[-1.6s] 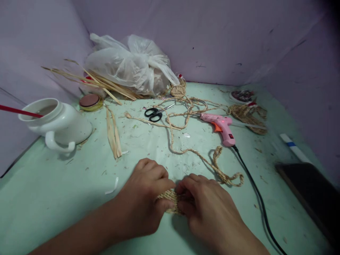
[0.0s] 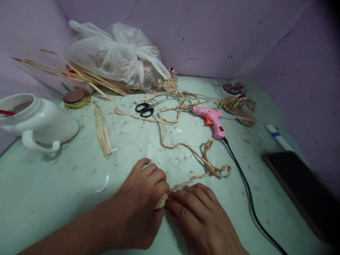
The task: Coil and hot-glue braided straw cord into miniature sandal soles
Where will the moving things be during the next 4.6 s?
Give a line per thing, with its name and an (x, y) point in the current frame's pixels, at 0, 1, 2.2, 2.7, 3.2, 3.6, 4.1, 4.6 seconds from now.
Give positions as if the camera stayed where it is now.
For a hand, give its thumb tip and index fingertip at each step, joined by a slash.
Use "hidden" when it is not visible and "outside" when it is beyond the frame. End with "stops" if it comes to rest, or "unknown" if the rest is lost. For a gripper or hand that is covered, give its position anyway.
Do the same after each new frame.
coiled straw sandal sole: (162, 201) hidden (167, 183) (165, 183) (162, 174) (158, 176) (164, 175) (163, 184)
left hand: (162, 209)/(164, 207) (163, 212)/(163, 213) (156, 189)/(163, 180) (157, 194)/(167, 177) (150, 157)/(151, 146) (141, 155)/(144, 149) (156, 181)/(162, 162) (163, 179)/(155, 184)
right hand: (179, 210)/(167, 206) (177, 214)/(164, 217) (189, 189)/(180, 176) (174, 180)/(169, 174) (176, 174)/(175, 168) (198, 171)/(192, 163) (235, 118)/(232, 121) (210, 118)/(210, 118)

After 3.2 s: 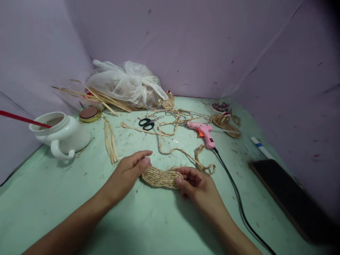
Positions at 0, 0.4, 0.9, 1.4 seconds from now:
coiled straw sandal sole: (162, 178) (159, 179) (163, 180) (163, 185)
left hand: (152, 161)/(153, 154) (145, 161)/(147, 157) (157, 186)/(162, 169) (163, 181)/(156, 186)
right hand: (174, 177)/(173, 174) (191, 174)/(187, 168) (219, 131)/(218, 134) (202, 131)/(203, 131)

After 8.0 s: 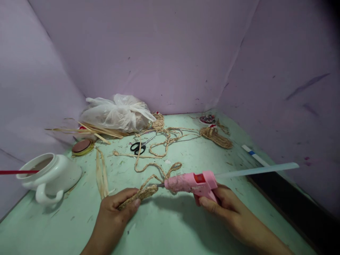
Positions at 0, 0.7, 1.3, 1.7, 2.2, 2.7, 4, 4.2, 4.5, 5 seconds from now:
coiled straw sandal sole: (138, 197) (137, 195) (141, 202) (145, 215) (145, 216) (144, 216) (146, 241) (146, 235) (147, 227) (146, 221)
pink hot glue gun: (195, 184) (192, 183) (210, 153) (197, 152) (199, 154) stops
braided straw cord: (161, 172) (161, 172) (161, 172) (161, 172) (161, 172) (161, 172) (156, 212) (157, 209) (159, 205) (165, 189)
left hand: (142, 198)/(143, 196) (141, 197)/(142, 190) (143, 203)/(145, 200) (145, 219)/(147, 210) (147, 216)/(149, 227) (147, 215)/(151, 224) (144, 241)/outside (144, 237)/(144, 249) (145, 229)/(142, 243) (145, 222)/(144, 235)
right hand: (197, 197)/(202, 206) (198, 197)/(207, 207) (203, 154)/(202, 166) (192, 159)/(189, 156) (166, 199)/(161, 201) (164, 199)/(160, 205) (155, 205)/(152, 214) (159, 205)/(158, 213) (167, 200)/(158, 206) (173, 205)/(155, 212)

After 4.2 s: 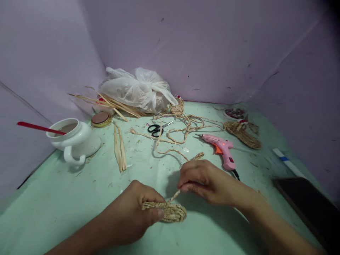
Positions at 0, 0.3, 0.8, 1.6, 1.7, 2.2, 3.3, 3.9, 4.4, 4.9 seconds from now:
coiled straw sandal sole: (165, 211) (166, 205) (165, 199) (160, 191) (162, 192) (162, 193) (162, 185) (164, 182) (181, 206) (175, 200)
braided straw cord: (178, 192) (180, 189) (187, 174) (191, 166) (192, 165) (185, 180) (187, 172) (191, 168) (181, 158) (181, 158)
left hand: (164, 213)/(161, 222) (165, 207)/(159, 217) (165, 200)/(162, 210) (161, 193)/(160, 180) (162, 200)/(165, 182) (159, 196)/(166, 183) (160, 189)/(162, 172) (168, 186)/(161, 170) (166, 204)/(175, 194) (166, 199)/(175, 201)
right hand: (181, 189)/(179, 195) (190, 186)/(179, 189) (195, 191)/(176, 194) (179, 196)/(171, 189) (179, 197)/(172, 190) (188, 187)/(187, 191) (183, 192)/(179, 195) (182, 188)/(175, 184) (186, 184)/(179, 168) (213, 191)/(198, 179)

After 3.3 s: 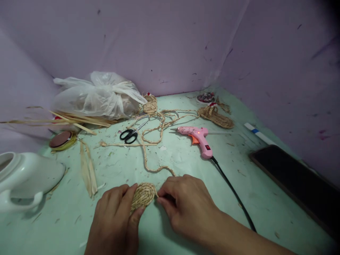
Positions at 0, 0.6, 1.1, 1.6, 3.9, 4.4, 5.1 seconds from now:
coiled straw sandal sole: (141, 198) (139, 196) (159, 219) (148, 217) (160, 224) stops
braided straw cord: (165, 176) (166, 170) (154, 163) (154, 163) (195, 149) (187, 157) (191, 151)
left hand: (138, 204)/(137, 185) (142, 201)/(133, 184) (139, 226)/(150, 208) (136, 222)/(150, 216) (179, 155)/(175, 147) unknown
right hand: (163, 200)/(160, 204) (158, 198)/(152, 194) (162, 192)/(153, 174) (192, 189)/(175, 180) (248, 127)/(250, 103) (192, 124)/(181, 122) (213, 116)/(199, 113)

